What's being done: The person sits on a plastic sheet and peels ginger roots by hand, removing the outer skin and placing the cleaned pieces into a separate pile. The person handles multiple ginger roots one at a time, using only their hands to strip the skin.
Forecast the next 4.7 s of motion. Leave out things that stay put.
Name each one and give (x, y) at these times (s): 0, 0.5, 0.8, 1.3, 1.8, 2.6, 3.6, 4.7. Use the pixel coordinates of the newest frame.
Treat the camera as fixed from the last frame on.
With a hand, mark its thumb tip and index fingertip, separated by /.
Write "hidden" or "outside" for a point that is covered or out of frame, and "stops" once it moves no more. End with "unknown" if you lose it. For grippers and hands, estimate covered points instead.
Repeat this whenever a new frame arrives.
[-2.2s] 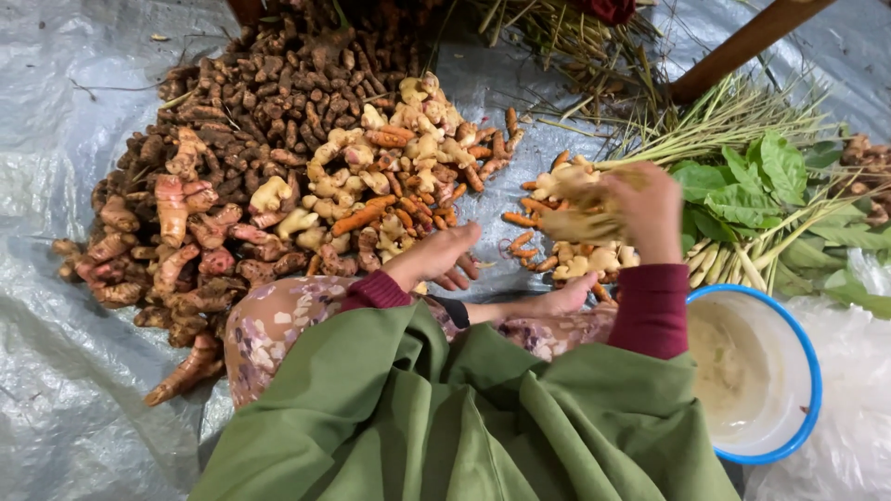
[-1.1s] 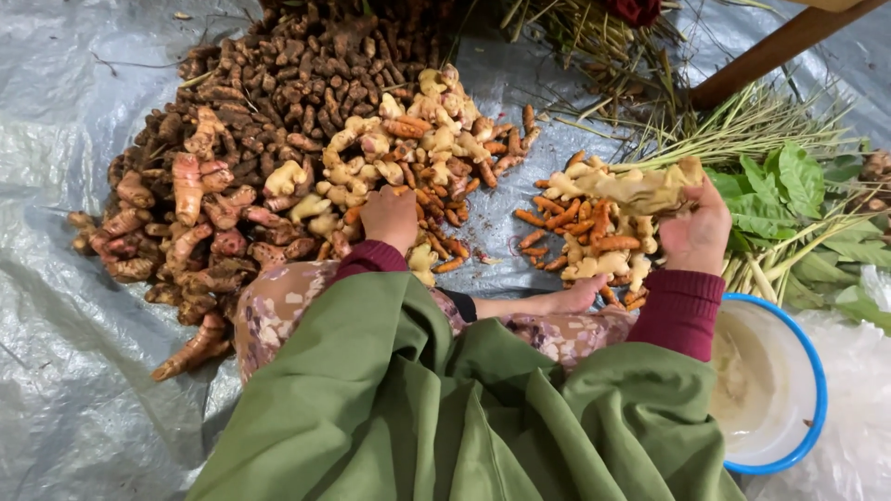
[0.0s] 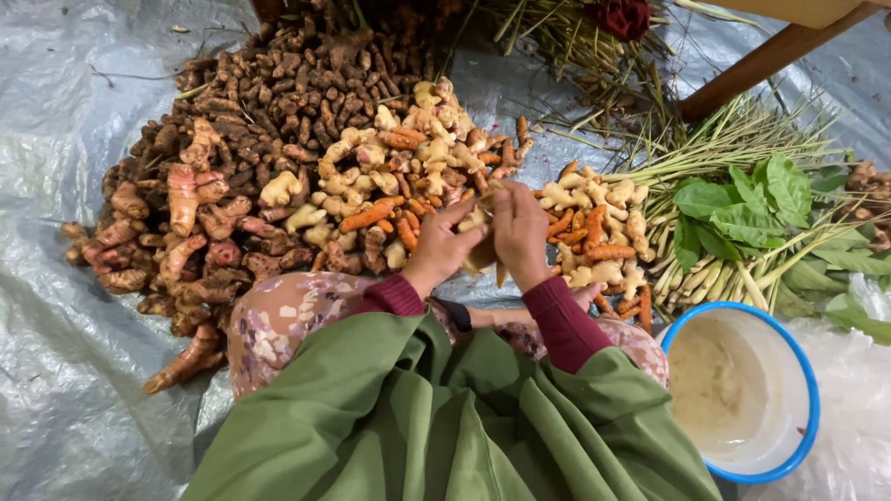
yellow-brown stained cloth: (484, 246) (541, 212) (476, 247) (512, 219) (478, 247) (483, 268) (468, 251) (496, 248)
knobby pale ginger root: (473, 218) (473, 207) (450, 198) (463, 213) (462, 220) (484, 228) (462, 230) (463, 222)
left hand: (490, 232)/(486, 202) (475, 213)/(454, 183) (449, 202)/(424, 166) (430, 189)/(460, 166) (479, 238)/(462, 188) (504, 249)/(481, 191) (471, 216)/(483, 227) (470, 213)/(464, 228)
right hand: (498, 195)/(493, 187) (585, 176)/(545, 172) (476, 220)/(473, 188) (531, 193)/(517, 165) (485, 195)/(476, 200) (507, 188)/(493, 206) (463, 235)/(461, 200) (482, 211)/(476, 177)

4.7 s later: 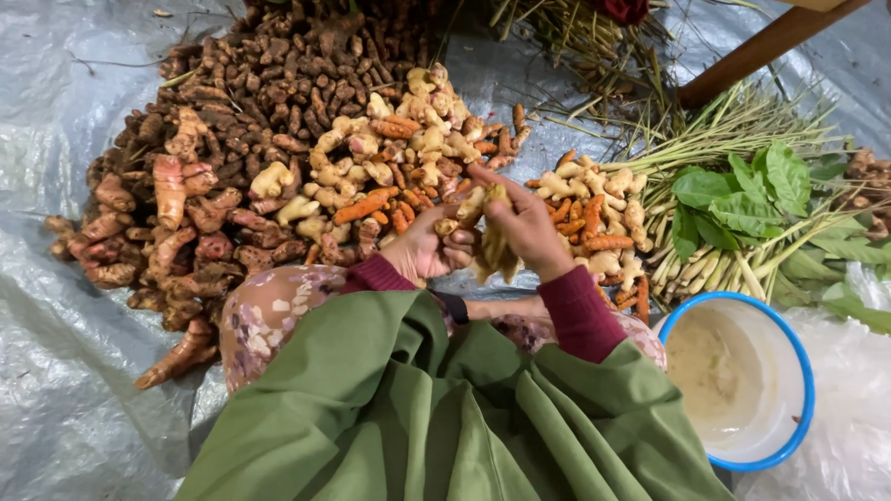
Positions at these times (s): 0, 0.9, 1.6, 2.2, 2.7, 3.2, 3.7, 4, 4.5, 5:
yellow-brown stained cloth: (496, 239) (479, 214) (489, 218) (487, 215) (510, 220) (491, 244) (487, 245) (511, 261) (505, 208) (481, 247)
knobby pale ginger root: (462, 213) (462, 196) (468, 200) (471, 201) (469, 189) (488, 201) (475, 220) (471, 215) (463, 208) hidden
left hand: (469, 204)/(463, 219) (475, 208)/(467, 202) (480, 205)/(466, 195) (484, 216)/(472, 204) (475, 205)/(456, 179) (501, 217)/(494, 180) (478, 231)/(486, 190) (487, 245)/(511, 230) (475, 214)/(459, 167) (468, 233)/(484, 221)
right hand: (482, 202)/(476, 167) (477, 197)/(475, 166) (489, 192)/(482, 165) (490, 189)/(482, 169) (550, 166)/(537, 162) (522, 158)/(498, 174) (484, 194)/(501, 204) (489, 208)/(503, 223) (533, 171)/(486, 169) (475, 195)/(484, 206)

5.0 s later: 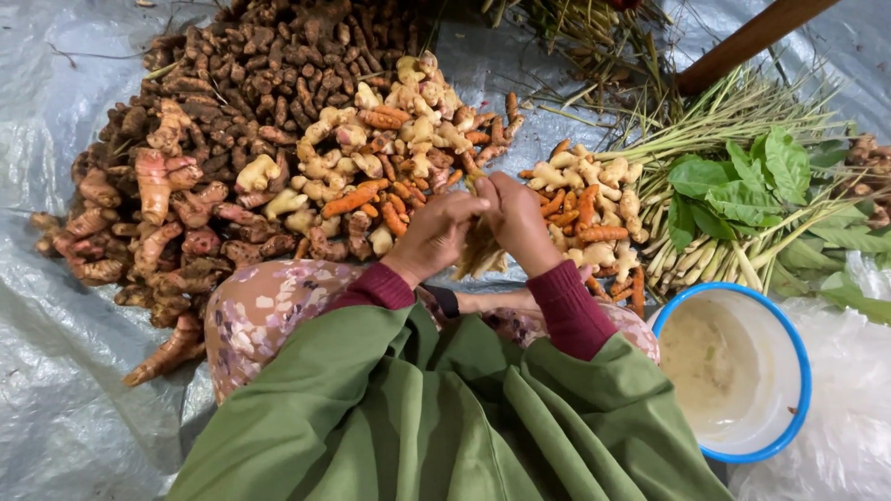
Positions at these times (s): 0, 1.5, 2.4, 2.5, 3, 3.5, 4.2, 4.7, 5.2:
yellow-brown stained cloth: (479, 239) (492, 233) (475, 220) (433, 225) (465, 239) (492, 222) (519, 204) (492, 228) (501, 219)
knobby pale ginger root: hidden (475, 205) (427, 208) (425, 211) (452, 206) (476, 202) (443, 182) (477, 189) (528, 150)
left hand: (466, 225)/(482, 213) (487, 215)/(475, 177) (415, 162)/(438, 152) (424, 162)/(448, 145) (448, 181)/(461, 184) (492, 217)/(473, 221) (448, 186)/(430, 178) (474, 189)/(465, 166) (453, 164)/(451, 146)
right hand: (473, 187)/(482, 199) (505, 180)/(499, 204) (490, 182)/(467, 180) (429, 222)/(425, 181) (477, 189)/(475, 187) (519, 168)/(516, 167) (551, 160)/(522, 144) (515, 177)/(503, 188) (529, 163)/(540, 170)

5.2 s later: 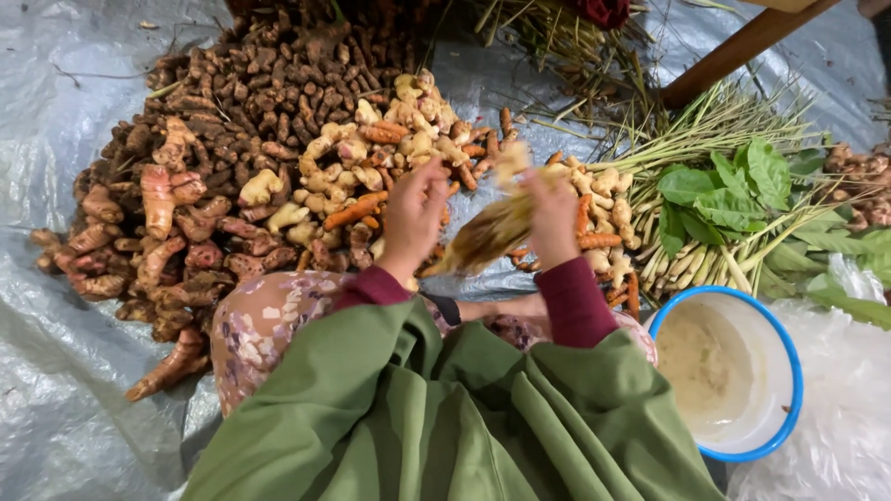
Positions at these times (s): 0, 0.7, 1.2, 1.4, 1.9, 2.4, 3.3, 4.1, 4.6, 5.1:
yellow-brown stained cloth: (490, 230) (605, 201) (555, 199) (547, 201) (557, 194) (476, 205) (478, 206) (469, 219) (452, 225) (479, 256)
plump pale ginger root: (415, 147) (415, 147) (410, 144) (408, 143) (428, 167) (453, 219) (451, 218) (461, 227) (465, 231) (469, 233)
left hand: (442, 176)/(440, 160) (351, 151)/(340, 126) (438, 173)/(425, 159) (401, 162)/(402, 139) (426, 200)/(406, 172) (473, 250)/(470, 216) (472, 243)/(467, 216) (458, 202)/(459, 209) (449, 204)/(454, 236) (464, 216)/(461, 200)
right hand: (515, 175)/(526, 182) (679, 187)/(648, 174) (584, 180)/(629, 172) (586, 180)/(623, 177) (605, 171)/(590, 157) (464, 205)/(485, 172) (471, 202)/(481, 173) (479, 192)/(469, 207) (439, 226)/(450, 197) (491, 193)/(481, 206)

